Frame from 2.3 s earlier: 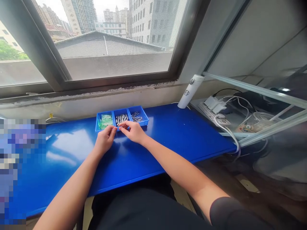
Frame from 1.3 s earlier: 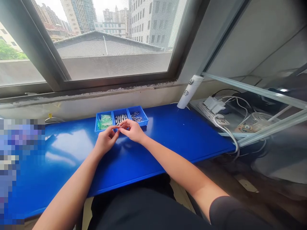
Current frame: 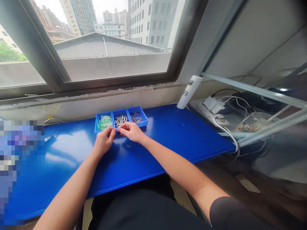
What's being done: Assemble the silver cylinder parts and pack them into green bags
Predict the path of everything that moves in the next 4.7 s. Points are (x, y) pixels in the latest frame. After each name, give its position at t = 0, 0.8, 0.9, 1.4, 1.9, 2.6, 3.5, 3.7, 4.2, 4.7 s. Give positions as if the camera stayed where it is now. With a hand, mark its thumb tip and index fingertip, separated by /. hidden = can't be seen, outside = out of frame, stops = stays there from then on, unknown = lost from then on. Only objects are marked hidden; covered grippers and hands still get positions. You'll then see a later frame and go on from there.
right hand: (117, 130)/(119, 131) (118, 131)/(119, 130) (117, 131)/(119, 130) (118, 131)/(117, 131) (118, 131)/(118, 130) (136, 115)/(135, 112) (128, 134)/(125, 133) (128, 134)/(126, 134) (124, 134)/(124, 135) (120, 130)/(121, 132)

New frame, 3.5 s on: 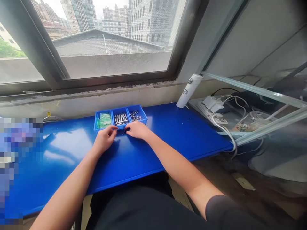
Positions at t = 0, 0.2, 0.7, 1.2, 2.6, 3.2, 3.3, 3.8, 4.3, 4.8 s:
right hand: (127, 132)/(125, 131) (128, 132)/(125, 132) (123, 131)/(123, 132) (119, 128)/(120, 130) (119, 127)/(118, 126) (119, 127)/(117, 127) (119, 127)/(118, 127) (119, 127)/(117, 127) (118, 127)/(118, 127) (118, 130)/(116, 129)

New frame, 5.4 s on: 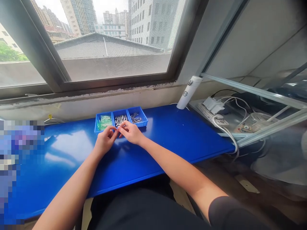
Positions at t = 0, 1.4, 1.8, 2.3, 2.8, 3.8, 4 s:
right hand: (118, 129)/(120, 129) (133, 114)/(133, 119) (131, 133)/(127, 133) (128, 135)/(124, 136) (120, 130)/(122, 128) (119, 127)/(121, 129) (119, 127)/(120, 131)

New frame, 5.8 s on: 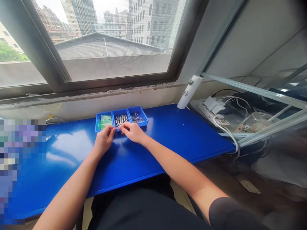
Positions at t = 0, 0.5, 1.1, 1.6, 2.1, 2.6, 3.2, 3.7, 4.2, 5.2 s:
left hand: (115, 129)/(115, 132) (116, 130)/(116, 130) (115, 129)/(116, 132) (119, 132)/(118, 130) (117, 131)/(118, 133) (116, 131)/(118, 133) (116, 131)/(117, 134) (118, 134)/(119, 136) (118, 134)/(119, 137) (118, 134)/(114, 140)
right hand: (119, 129)/(120, 132) (120, 127)/(119, 128) (119, 129)/(118, 128) (118, 128)/(120, 128) (118, 126)/(122, 127) (132, 113)/(134, 116) (129, 116)/(131, 118) (119, 135)/(120, 135) (120, 135)/(121, 135) (120, 135)/(127, 138)

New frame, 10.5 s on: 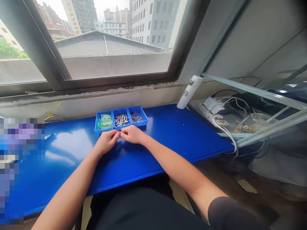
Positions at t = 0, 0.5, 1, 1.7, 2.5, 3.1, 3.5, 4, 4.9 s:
blue bin of green bags: (105, 121) (105, 121) (105, 121) (105, 121) (105, 121) (105, 120) (105, 120) (100, 112) (116, 127)
left hand: (120, 134)/(120, 139) (120, 134)/(119, 140) (119, 134)/(112, 142) (119, 136)/(110, 144) (108, 131)/(100, 139) (99, 127)/(94, 126) (99, 127)/(99, 127) (93, 124)/(92, 117) (100, 123)/(102, 121)
right hand: (121, 135)/(128, 138) (121, 135)/(128, 136) (121, 135)/(129, 137) (120, 133)/(131, 135) (120, 130)/(130, 134) (122, 129)/(123, 130) (122, 130)/(122, 132) (123, 126)/(123, 128) (123, 126)/(125, 108)

